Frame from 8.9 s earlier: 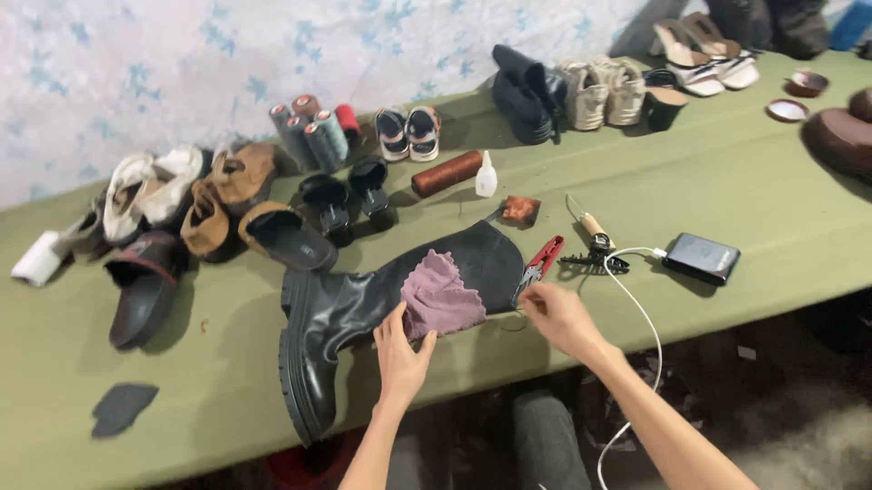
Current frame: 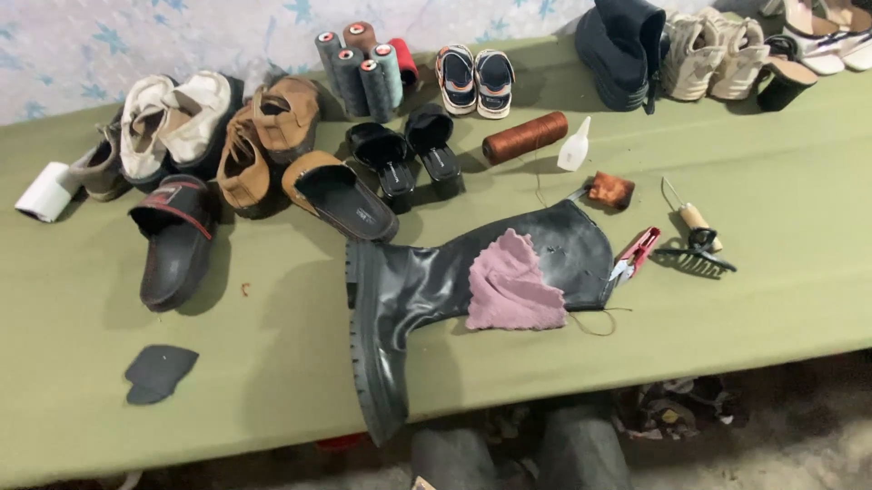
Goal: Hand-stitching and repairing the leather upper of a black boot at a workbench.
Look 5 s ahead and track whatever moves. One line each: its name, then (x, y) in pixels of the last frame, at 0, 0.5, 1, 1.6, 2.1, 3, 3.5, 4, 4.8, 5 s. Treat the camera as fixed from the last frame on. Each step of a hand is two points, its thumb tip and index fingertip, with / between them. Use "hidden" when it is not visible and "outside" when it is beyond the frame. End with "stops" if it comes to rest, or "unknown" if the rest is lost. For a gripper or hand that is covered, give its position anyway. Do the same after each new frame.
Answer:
pink cloth: (512, 286) (512, 286) (512, 286) (500, 274) (745, 238) (802, 251) (695, 294) (683, 287) (806, 283) (818, 258)
black hair claw clip: (695, 256) (695, 256) (695, 256) (695, 256) (695, 256) (795, 198) (823, 207) stops
red thread snips: (634, 256) (634, 256) (634, 256) (634, 256) (634, 256) (634, 256) (641, 256) (644, 258) (781, 215) (781, 213)

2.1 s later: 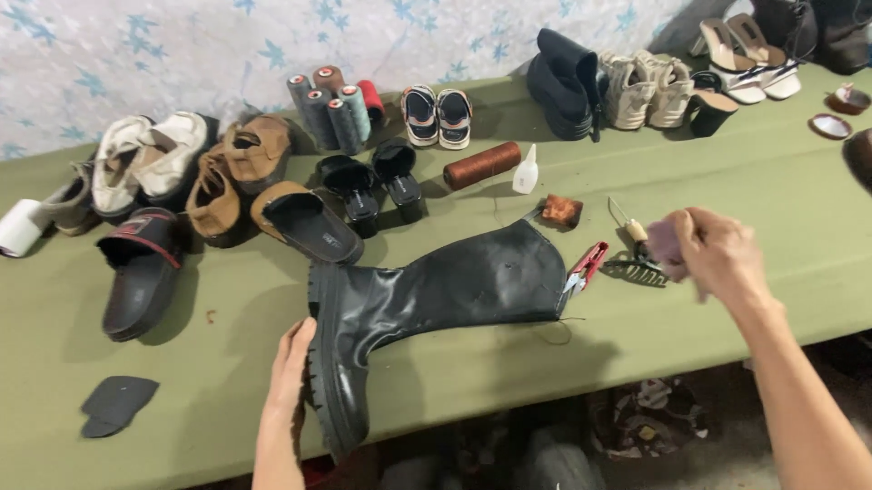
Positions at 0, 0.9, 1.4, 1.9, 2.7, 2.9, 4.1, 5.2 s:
tall black leather boot: (416, 297) (409, 295) (411, 296) (409, 295) (408, 299) (409, 299) (394, 314) (491, 272)
pink cloth: (665, 245) (724, 257) (632, 300) (625, 296) (737, 287) (743, 263) stops
black hair claw clip: (635, 269) (716, 209) (739, 216) stops
red thread snips: (586, 268) (586, 268) (586, 269) (592, 272) (711, 227) stops
brown polish-stained sponge: (560, 211) (560, 211) (560, 211) (560, 211) (560, 211) (560, 211) (610, 225) (433, 271)
left hand: (310, 323)/(305, 320) (308, 319)/(305, 321) (311, 322)/(301, 320) (308, 322)/(302, 318) (309, 323)/(303, 321) (309, 323)/(303, 319) (305, 353)/(290, 341) (415, 284)/(381, 287)
right hand: (678, 217)/(667, 230) (707, 221)/(731, 208) (595, 266)/(598, 237) (606, 283)/(606, 264) (701, 235)/(741, 215) (600, 214)/(612, 193) (618, 219)/(630, 213) (439, 286)/(428, 267)

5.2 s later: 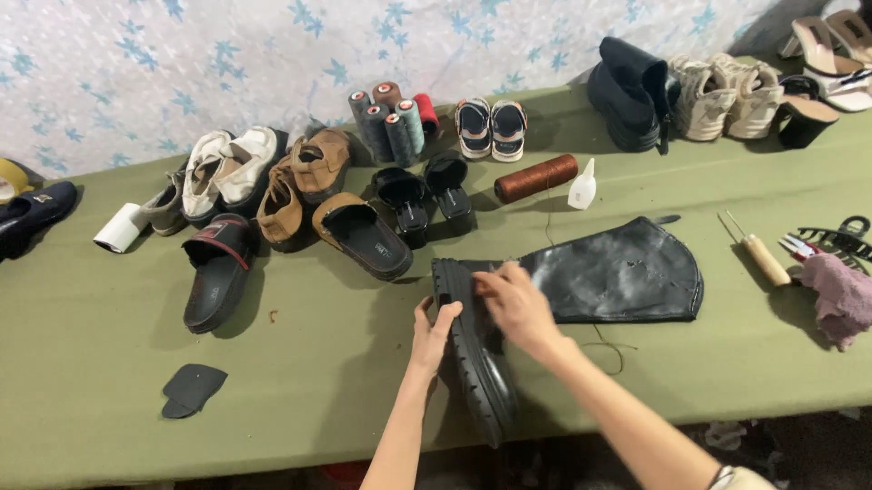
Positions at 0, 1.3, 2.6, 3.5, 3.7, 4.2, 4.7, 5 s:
tall black leather boot: (542, 289) (549, 282) (529, 293) (529, 279) (562, 277) (541, 282) (535, 293) (548, 286)
brown polish-stained sponge: (482, 284) (481, 271) (555, 259) (529, 293) (515, 282) (502, 294) (688, 272) (474, 268)
right hand: (488, 299)/(477, 280) (495, 287)/(479, 269) (553, 262)/(549, 247) (533, 307)/(531, 300) (515, 293)/(515, 266) (506, 322)/(499, 299) (688, 289)/(687, 280) (491, 289)/(471, 259)

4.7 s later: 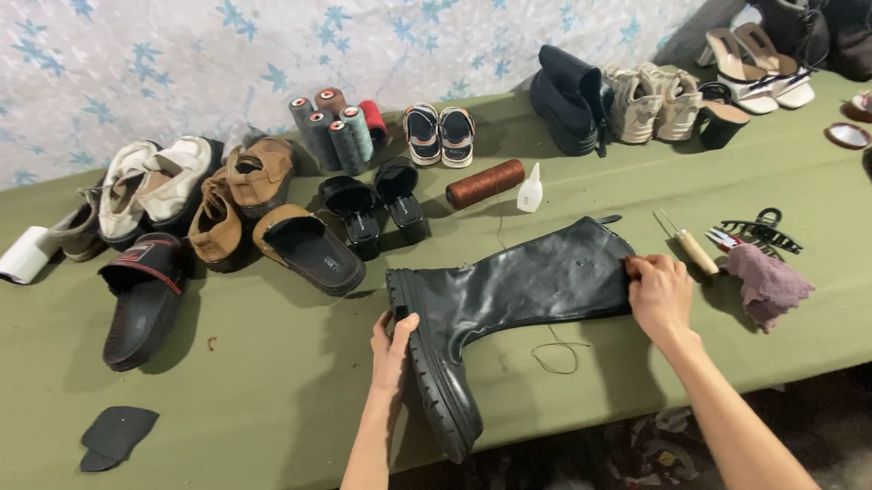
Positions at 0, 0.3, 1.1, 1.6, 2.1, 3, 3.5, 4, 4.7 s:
tall black leather boot: (490, 297) (504, 288) (488, 296) (515, 278) (482, 299) (490, 290) (498, 283) (490, 296) (484, 294)
brown polish-stained sponge: (632, 267) (429, 275) (540, 256) (461, 270) (480, 279) hidden hidden hidden hidden
right hand: (633, 283)/(632, 274) (448, 295)/(425, 266) (550, 264)/(532, 257) (483, 279)/(454, 263) (496, 287)/(475, 272) (483, 327)/(445, 300) (497, 317)/(465, 295) (525, 250)/(526, 248) (525, 314)/(506, 281)

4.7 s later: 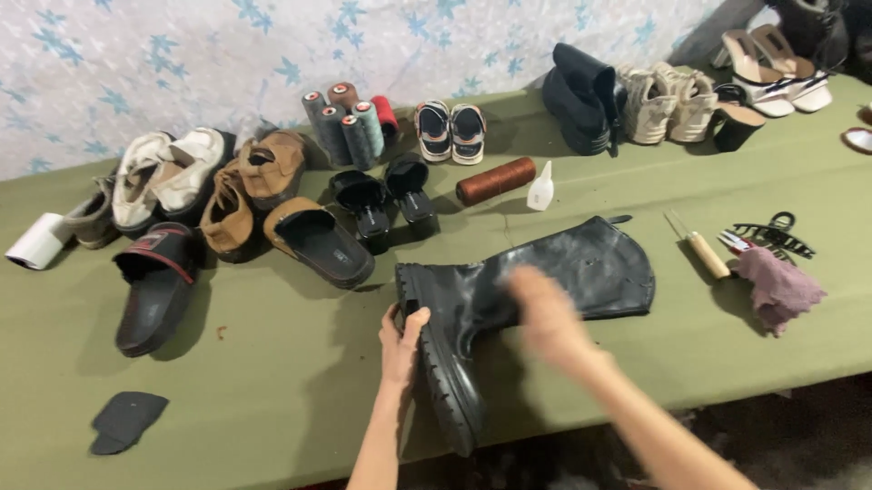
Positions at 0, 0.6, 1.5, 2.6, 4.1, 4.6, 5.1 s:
brown polish-stained sponge: hidden hidden hidden (581, 278) (600, 284) (602, 287) (597, 279)
left hand: (430, 309)/(396, 307) (431, 308)/(393, 306) (427, 311)/(393, 309) (411, 320)/(379, 310) (415, 321)/(392, 310) stops
right hand: (533, 313)/(514, 279) (642, 294)/(633, 259) (492, 321)/(462, 299) (586, 294)/(581, 267) (596, 294)/(598, 270) (596, 296)/(600, 271) (600, 281)/(592, 262)

